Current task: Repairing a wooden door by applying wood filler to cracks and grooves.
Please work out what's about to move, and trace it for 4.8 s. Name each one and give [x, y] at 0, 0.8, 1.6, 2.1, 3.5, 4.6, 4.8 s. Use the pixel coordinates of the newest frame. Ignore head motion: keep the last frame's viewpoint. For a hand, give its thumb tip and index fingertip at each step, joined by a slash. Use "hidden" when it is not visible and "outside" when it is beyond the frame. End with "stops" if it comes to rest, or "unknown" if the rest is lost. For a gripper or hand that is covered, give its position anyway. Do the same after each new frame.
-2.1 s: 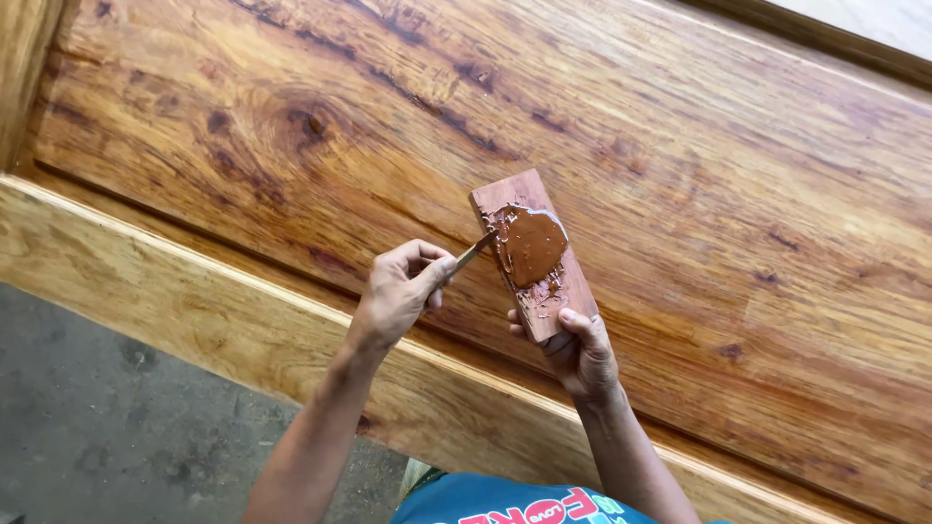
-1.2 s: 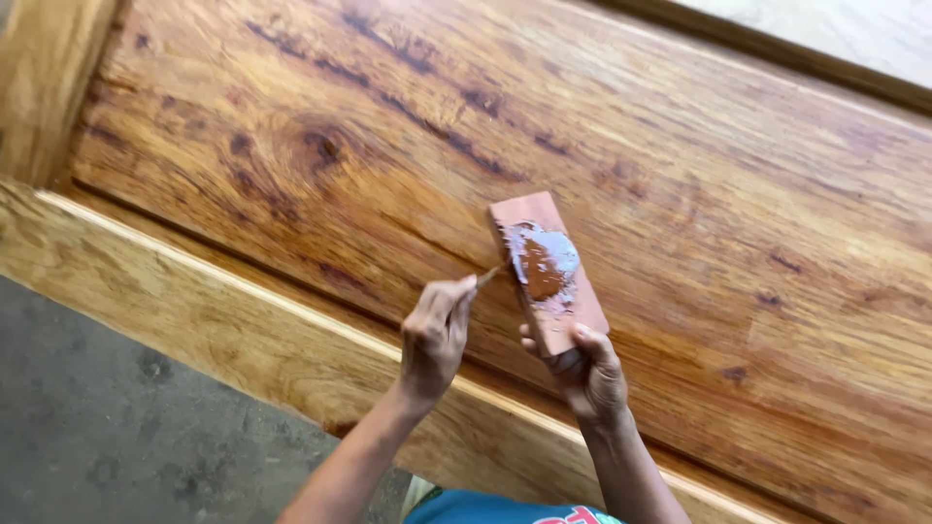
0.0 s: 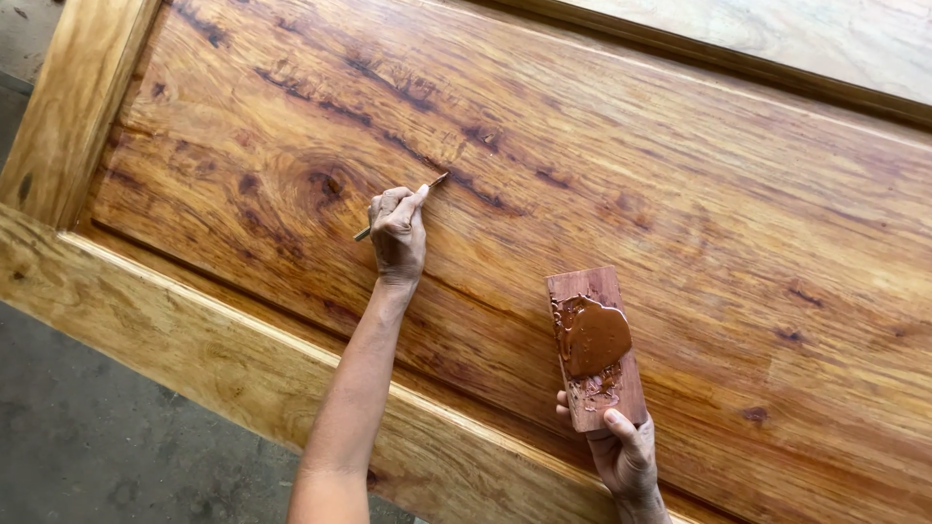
thin wooden applicator stick: [402, 205] [403, 209] [377, 192] [398, 203] [379, 184] [380, 195] [384, 204]
left hand: [421, 198]/[425, 188] [424, 202]/[426, 188] [387, 183]/[387, 176] [408, 190]/[408, 182] [390, 173]/[392, 164] [391, 183]/[394, 178] [394, 192]/[397, 186]

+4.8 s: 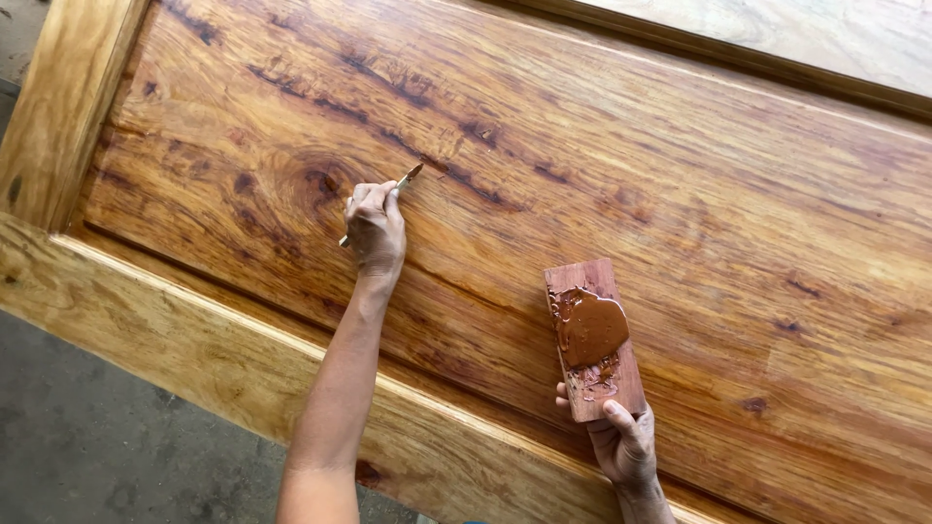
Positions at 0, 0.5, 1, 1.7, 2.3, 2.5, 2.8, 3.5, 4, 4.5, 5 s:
wooden block with brown filler: [594, 339] [596, 335] [598, 332] [626, 345] outside [389, 481] [323, 314] [154, 297] [48, 362] [21, 259] outside
thin wooden applicator stick: [382, 204] [400, 204] [436, 236] [466, 471] outside outside [7, 488] outside outside outside outside
left hand: [392, 192]/[394, 186] [410, 194]/[412, 187] [452, 218]/[451, 223] [458, 485]/[473, 462] outside outside outside/[20, 475] outside outside outside outside
right hand: [606, 409]/[597, 366] [607, 406]/[599, 359] [608, 400]/[599, 357] [635, 424]/[629, 361] outside outside/[441, 479] [279, 371]/[369, 329] [111, 341]/[190, 318] [5, 377]/[74, 369] outside/[21, 272] outside

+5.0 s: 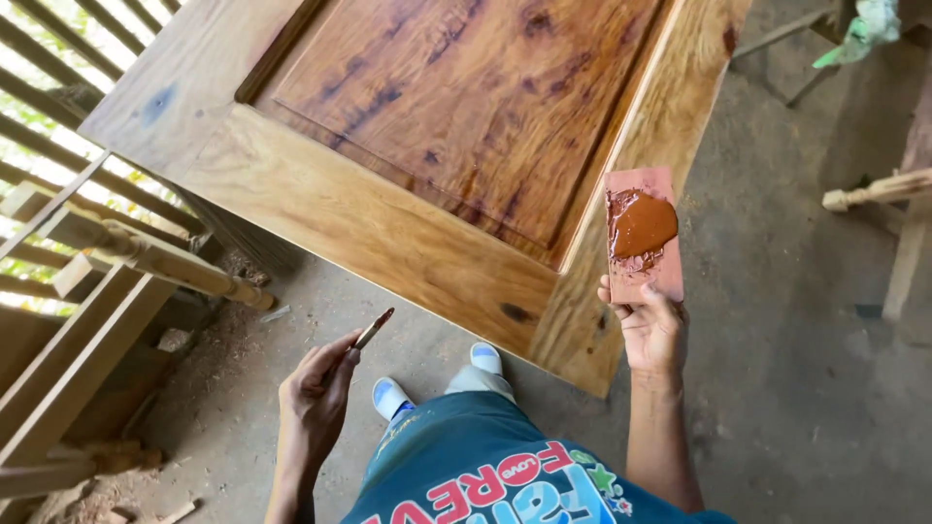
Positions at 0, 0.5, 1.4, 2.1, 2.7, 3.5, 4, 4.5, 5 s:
wooden block with brown filler: [642, 236] [635, 197] [530, 194] [481, 203] [458, 253] hidden hidden [467, 265] [542, 392]
thin wooden applicator stick: [355, 345] [415, 251] [334, 180] [293, 171] [328, 113] [340, 153] [343, 147] [346, 140] [455, 229]
left hand: [356, 354]/[359, 331] [414, 256]/[418, 247] [325, 186]/[324, 174] [278, 184]/[284, 165] [319, 123]/[315, 116] [325, 164]/[337, 146] unknown
right hand: [647, 289]/[638, 263] [639, 241]/[636, 223] [511, 245]/[528, 221] [456, 255]/[462, 235] [416, 299]/[450, 275] unknown

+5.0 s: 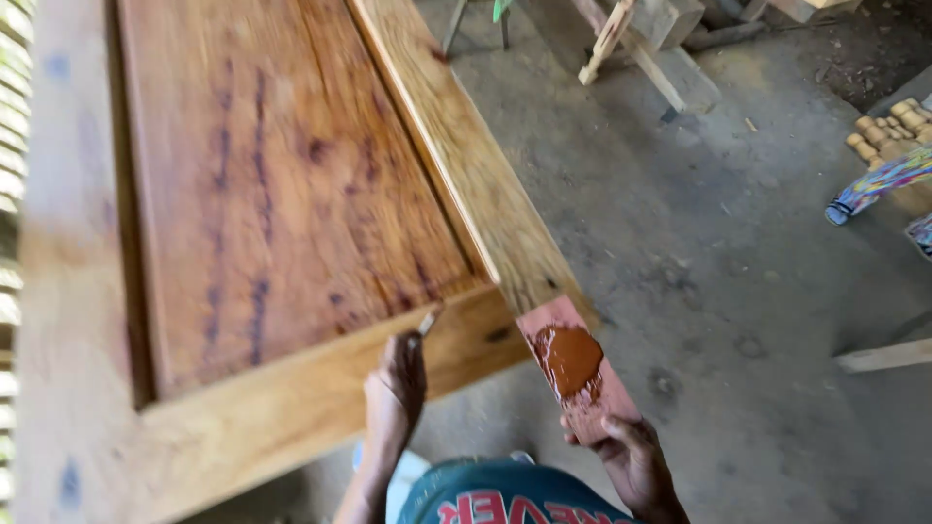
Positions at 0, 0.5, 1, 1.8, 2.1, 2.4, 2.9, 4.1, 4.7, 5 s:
wooden block with brown filler: [578, 370] [654, 301] [678, 226] [603, 66] outside outside outside outside outside outside
thin wooden applicator stick: [418, 333] [350, 373] [400, 283] [433, 188] [398, 76] [347, 50] [311, 87] [85, 120] [139, 13] outside
left hand: [416, 347]/[414, 341] [348, 385]/[349, 376] [401, 295]/[398, 285] [437, 192]/[428, 187] [399, 79]/[392, 74] [350, 53]/[338, 52] [315, 83]/[300, 90] [84, 117]/[77, 122] [137, 10]/[127, 9] outside
right hand: [608, 424]/[585, 409] [698, 354]/[671, 338] [720, 266]/[698, 247] [653, 75]/[618, 69] outside outside outside outside outside outside

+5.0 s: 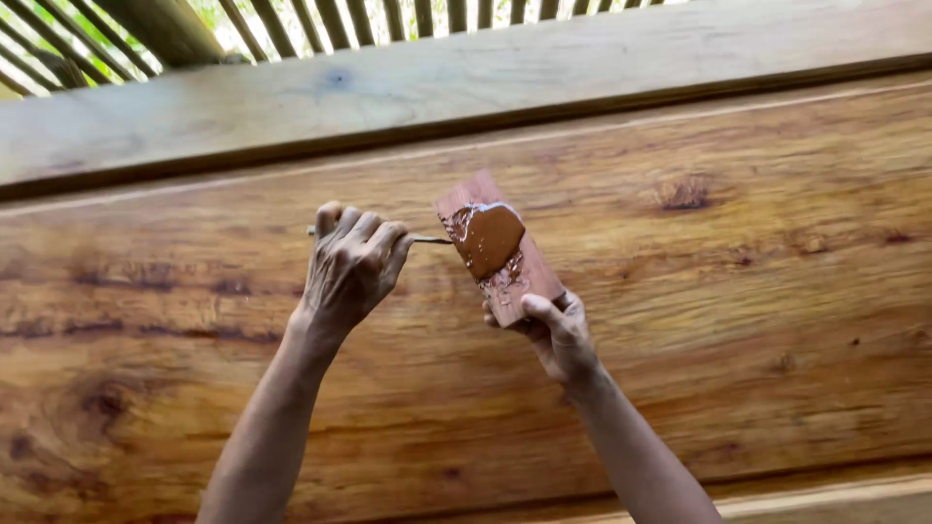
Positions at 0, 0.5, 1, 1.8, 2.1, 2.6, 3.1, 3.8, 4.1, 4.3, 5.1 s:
wooden block with brown filler: [498, 247] [494, 253] [485, 258] [459, 200] [463, 202] [463, 207] stops
thin wooden applicator stick: [384, 236] [387, 238] [389, 261] [399, 208] [325, 115] [312, 96] [311, 94] [312, 96] [303, 97] stops
left hand: [408, 227]/[402, 228] [412, 233]/[402, 236] [404, 258]/[401, 259] [394, 200]/[398, 214] [330, 107]/[332, 112] [319, 95]/[319, 93] stops
right hand: [527, 301]/[524, 277] [526, 304]/[522, 282] [519, 302]/[513, 283] [491, 251]/[484, 231] stops

